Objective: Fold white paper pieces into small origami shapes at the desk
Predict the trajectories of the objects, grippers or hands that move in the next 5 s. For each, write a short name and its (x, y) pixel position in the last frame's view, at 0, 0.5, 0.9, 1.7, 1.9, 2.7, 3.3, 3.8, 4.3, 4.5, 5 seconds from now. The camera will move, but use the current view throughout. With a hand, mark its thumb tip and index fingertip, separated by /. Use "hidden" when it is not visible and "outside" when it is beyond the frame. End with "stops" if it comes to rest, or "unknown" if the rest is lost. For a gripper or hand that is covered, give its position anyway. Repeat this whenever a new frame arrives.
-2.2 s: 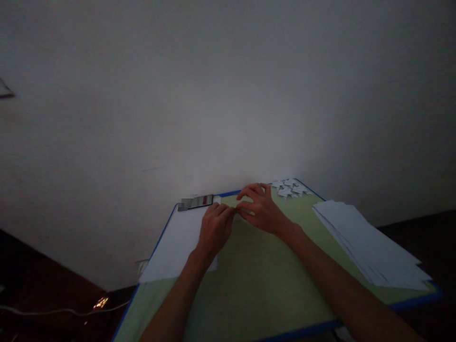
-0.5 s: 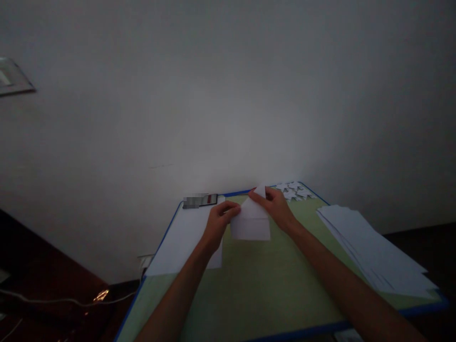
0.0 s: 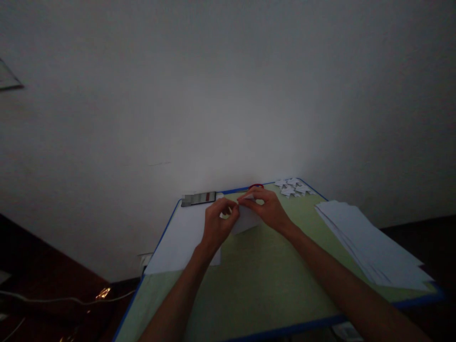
folded white paper: (247, 218) (253, 203) (250, 201) (248, 209) (239, 206) (238, 214) (236, 212) (233, 208) (233, 211) (233, 211) (237, 210)
left hand: (236, 208)/(237, 212) (234, 210)/(235, 214) (236, 204)/(234, 198) (235, 204)/(236, 197) (227, 201)/(229, 206) (236, 201)/(232, 204) (237, 200)/(233, 199) (234, 201)/(234, 200) (231, 201)/(231, 200) (229, 203)/(228, 198) (236, 202)/(233, 196)
right hand: (240, 199)/(238, 203) (258, 180)/(257, 185) (254, 184)/(252, 189) (259, 179)/(247, 190) (244, 197)/(250, 177) (243, 198)/(242, 196) (239, 202)/(242, 192) (240, 201)/(237, 197) (238, 203)/(232, 200) (238, 204)/(232, 200) (241, 198)/(234, 191)

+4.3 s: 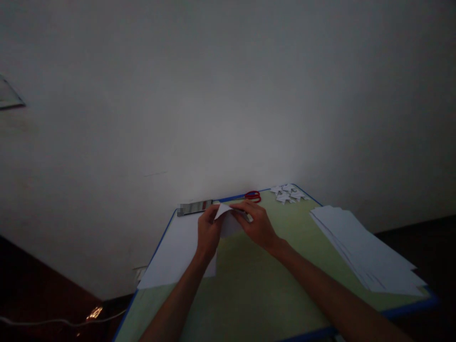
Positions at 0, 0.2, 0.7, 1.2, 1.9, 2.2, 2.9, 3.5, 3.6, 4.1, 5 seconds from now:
folded white paper: (229, 220) (228, 221) (232, 219) (233, 221) (233, 220) (232, 218) (233, 217) (237, 223) stops
left hand: (227, 210)/(226, 208) (225, 212)/(224, 207) (231, 211)/(229, 204) (232, 212)/(230, 205) (235, 214)/(231, 207) (230, 211)/(226, 206) (232, 211)/(224, 199) (228, 208)/(229, 208) (228, 208)/(229, 210) (226, 210)/(226, 211) (225, 210)/(226, 213)
right hand: (233, 212)/(228, 209) (234, 213)/(227, 209) (236, 206)/(229, 200) (236, 207)/(230, 203) (235, 207)/(232, 203) (236, 208)/(231, 204) (238, 206)/(234, 203) (242, 208)/(235, 208) (242, 208)/(235, 208) stops

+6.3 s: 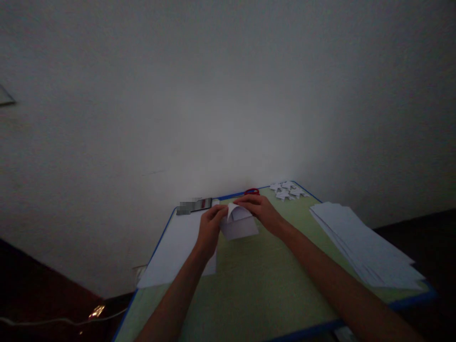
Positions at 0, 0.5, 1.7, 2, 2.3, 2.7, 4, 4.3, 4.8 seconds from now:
folded white paper: (239, 221) (240, 226) (243, 232) (244, 233) (244, 233) (241, 224) (239, 221) stops
left hand: (229, 209)/(232, 210) (234, 213)/(235, 212) (238, 218)/(236, 217) (238, 217)/(236, 219) (237, 220)/(236, 221) (236, 215)/(237, 209) (228, 209)/(232, 204) (230, 213)/(232, 204) (235, 212)/(232, 207)
right hand: (237, 205)/(234, 203) (237, 209)/(236, 209) (239, 216)/(241, 217) (239, 218)/(241, 218) (239, 219)/(240, 220) (239, 205)/(240, 208) (238, 205)/(238, 201) stops

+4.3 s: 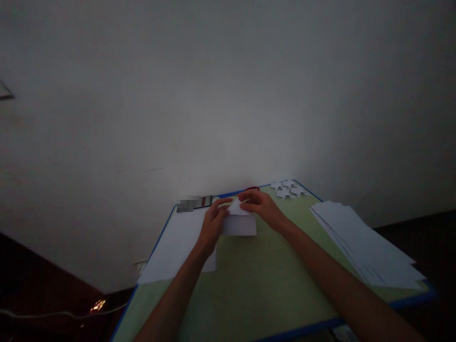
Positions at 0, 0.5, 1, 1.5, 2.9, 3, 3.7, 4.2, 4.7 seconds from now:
folded white paper: (239, 219) (240, 218) (238, 215) (234, 206) (234, 211) (235, 212) (234, 205) (237, 208) (241, 209)
left hand: (230, 211)/(232, 201) (235, 209)/(232, 205) (233, 205)/(230, 204) (233, 208)/(231, 208) (224, 205)/(224, 206) (223, 205)/(223, 207) (231, 208)/(231, 210) (232, 210)/(232, 212) (231, 209)/(230, 214)
right hand: (239, 206)/(239, 198) (238, 205)/(237, 200) (237, 206)/(234, 203) (237, 205)/(236, 208) (239, 206)/(238, 206) (239, 204)/(239, 207) (235, 208)/(231, 206) (239, 202)/(238, 205) (246, 196)/(245, 197)

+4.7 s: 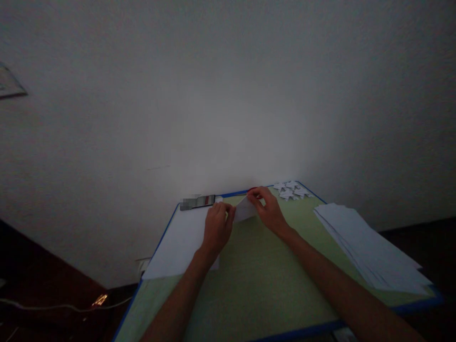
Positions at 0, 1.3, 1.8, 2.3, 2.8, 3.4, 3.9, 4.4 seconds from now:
folded white paper: (244, 209) (241, 214) (239, 216) (242, 213) (238, 209) (239, 209) (242, 216) (244, 227)
left hand: (234, 208)/(233, 213) (234, 206)/(232, 198) (234, 205)/(231, 199) (236, 205)/(233, 200) (238, 208)/(234, 200) (235, 207)/(235, 209) (236, 208)/(235, 208) (238, 212)/(237, 215)
right hand: (249, 196)/(248, 197) (242, 205)/(240, 195) (242, 207)/(238, 203) (244, 203)/(240, 200) (241, 211)/(237, 199) (240, 208)/(239, 207) (245, 205)/(240, 202) (245, 214)/(242, 214)

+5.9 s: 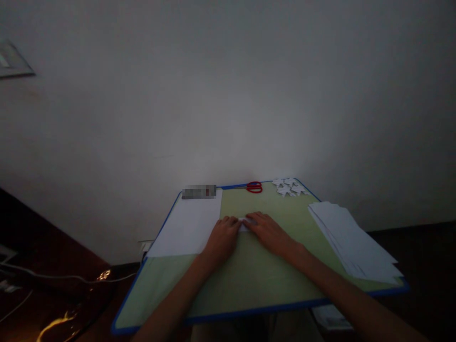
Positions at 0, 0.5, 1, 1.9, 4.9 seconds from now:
left hand: (236, 230)/(243, 224) (248, 240)/(245, 223) (246, 233)/(245, 223) (250, 242)/(246, 228) (249, 244)/(247, 231)
right hand: (253, 229)/(241, 222) (249, 240)/(242, 223) (248, 235)/(241, 222) (251, 243)/(242, 230) (253, 246)/(250, 234)

